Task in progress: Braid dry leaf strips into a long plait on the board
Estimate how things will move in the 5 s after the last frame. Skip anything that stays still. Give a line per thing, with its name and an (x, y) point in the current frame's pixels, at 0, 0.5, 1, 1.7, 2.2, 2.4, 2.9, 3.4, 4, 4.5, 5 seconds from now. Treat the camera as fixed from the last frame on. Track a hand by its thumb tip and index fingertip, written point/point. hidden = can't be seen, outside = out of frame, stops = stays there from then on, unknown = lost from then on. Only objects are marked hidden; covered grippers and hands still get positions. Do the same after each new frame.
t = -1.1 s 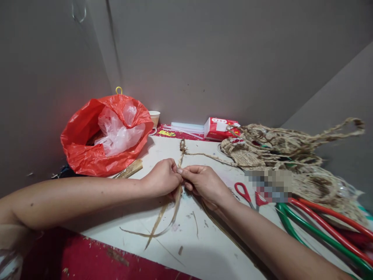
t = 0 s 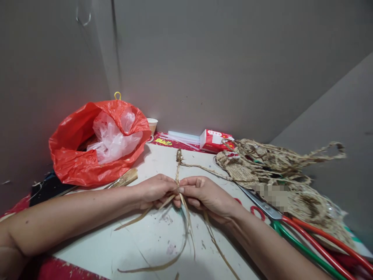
left hand: (181, 194)/(180, 201) (176, 197)/(178, 195) (176, 191)/(178, 197) (184, 191)/(180, 199) (182, 192)/(178, 200) (180, 191)/(176, 201) (179, 194)/(175, 205) (183, 193)/(177, 201) (185, 185)/(177, 197) (181, 194)/(174, 198) (176, 196)/(173, 206)
right hand: (176, 189)/(179, 193) (176, 191)/(178, 193) (176, 190)/(178, 190) (178, 190)/(179, 186) (177, 194)/(174, 189) (180, 196)/(181, 201) (175, 199)/(178, 212) (169, 227)/(175, 239) (175, 179)/(178, 192) (177, 187)/(193, 199) (173, 187)/(188, 201)

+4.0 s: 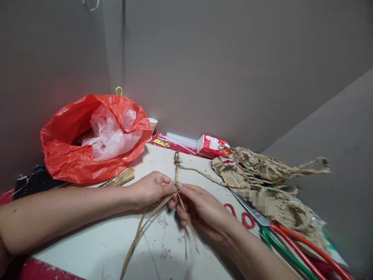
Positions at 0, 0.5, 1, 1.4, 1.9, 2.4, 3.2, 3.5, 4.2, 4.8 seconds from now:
dry leaf plait with loose strip ends: (177, 189) (177, 191) (175, 190) (174, 192) (175, 192) (175, 196) (173, 198) (173, 198) (175, 198) (176, 196)
left hand: (185, 189)/(175, 200) (179, 197)/(171, 201) (174, 199)/(171, 209) (175, 206)/(179, 204) (170, 180)/(173, 182) (173, 194)/(173, 206) (174, 196)/(168, 203) (175, 197)/(166, 205) (183, 196)/(174, 204) (186, 198)/(177, 207)
right hand: (174, 182)/(176, 195) (177, 190)/(190, 203) (172, 189)/(186, 205) (170, 191)/(180, 206) (173, 190)/(174, 198) (173, 198)/(178, 208) (176, 199)/(181, 210) (169, 201)/(174, 217) (163, 266)/(184, 276) (173, 189)/(180, 208)

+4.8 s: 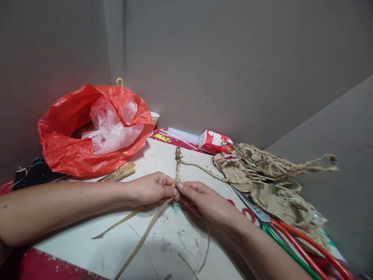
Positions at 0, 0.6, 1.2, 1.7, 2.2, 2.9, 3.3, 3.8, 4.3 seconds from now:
left hand: (188, 192)/(178, 201) (171, 188)/(167, 197) (155, 245)/(157, 242) (175, 188)/(174, 197) (172, 193)/(174, 204) (177, 194)/(171, 202) (178, 197)/(170, 201) (184, 196)/(173, 200) (181, 197)/(174, 203)
right hand: (174, 183)/(181, 202) (174, 186)/(183, 200) (169, 188)/(172, 201) (172, 187)/(177, 200) (173, 196)/(175, 208) (176, 200)/(178, 215) (171, 208)/(176, 224) (185, 178)/(195, 198) (174, 188)/(181, 209)

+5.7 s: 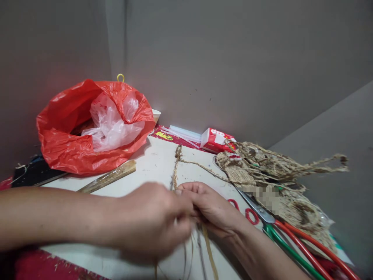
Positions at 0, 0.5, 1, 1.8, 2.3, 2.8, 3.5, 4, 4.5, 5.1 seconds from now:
dry leaf plait with loose strip ends: (174, 188) (176, 193) (174, 194) (176, 196) (177, 198) (176, 191) (178, 194) (175, 191) (170, 191) (178, 183)
left hand: (178, 222)/(172, 228) (176, 194)/(174, 204) (181, 195)/(171, 202) (182, 197)/(168, 202) (185, 202)/(174, 205) (184, 198)/(174, 206) (179, 199)/(174, 207) (168, 192)/(165, 200) (160, 218)/(165, 217) (180, 178)/(176, 193)
right hand: (174, 190)/(180, 203) (174, 194)/(180, 205) (175, 199)/(184, 209) (172, 218)/(183, 235) (176, 236)/(190, 255) (173, 193)/(171, 203) (181, 199)/(185, 211) (173, 191)/(181, 204) (169, 190)/(178, 206) (176, 179)/(179, 192)

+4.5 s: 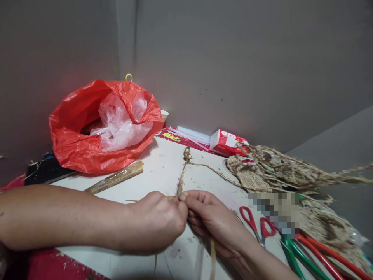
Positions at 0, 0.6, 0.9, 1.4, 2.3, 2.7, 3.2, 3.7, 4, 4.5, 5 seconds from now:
dry leaf plait with loose strip ends: (180, 194) (188, 187) (185, 188) (183, 189) (177, 180) (180, 179) (185, 189) (186, 190) (177, 170) (179, 170) (179, 164)
left hand: (168, 222)/(174, 221) (191, 182)/(186, 196) (193, 184)/(184, 199) (184, 189)/(185, 198) (178, 177)/(178, 181) (175, 184)/(179, 188) (181, 203)/(181, 206) (182, 201)/(182, 204) (176, 178)/(176, 182) (181, 172)/(180, 175) (177, 159)/(179, 162)
right hand: (179, 193)/(188, 210) (186, 183)/(189, 196) (183, 187)/(183, 198) (180, 190)/(183, 202) (194, 176)/(192, 185) (194, 149)/(195, 155) (185, 152)/(189, 157) (188, 157)/(193, 162) (188, 140)/(195, 148) (204, 148)/(205, 155) (184, 166)/(185, 177)

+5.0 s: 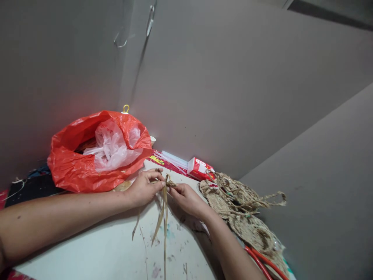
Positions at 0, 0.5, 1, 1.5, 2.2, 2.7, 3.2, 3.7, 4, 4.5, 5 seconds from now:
dry leaf plait with loose strip ends: (166, 187) (166, 197) (168, 193) (168, 190) (164, 188) (165, 187) (167, 183) (166, 187) (165, 188) (162, 187) (159, 176)
left hand: (165, 183)/(165, 186) (171, 197)/(167, 201) (172, 188)/(164, 189) (174, 189)/(166, 191) (167, 191)/(165, 195) (166, 188)/(163, 192) (163, 189)/(165, 193) (162, 200)/(171, 199) (162, 193)/(170, 194) (161, 183)/(160, 189) (158, 173)/(153, 176)
right hand: (169, 189)/(169, 199) (164, 199)/(165, 209) (173, 182)/(176, 194) (183, 176)/(184, 187) (171, 188)/(167, 182) (171, 188)/(170, 183) (178, 184)/(177, 181) (173, 186)/(173, 183) (169, 187)/(169, 181) (171, 190)/(172, 181) (205, 185)/(205, 183)

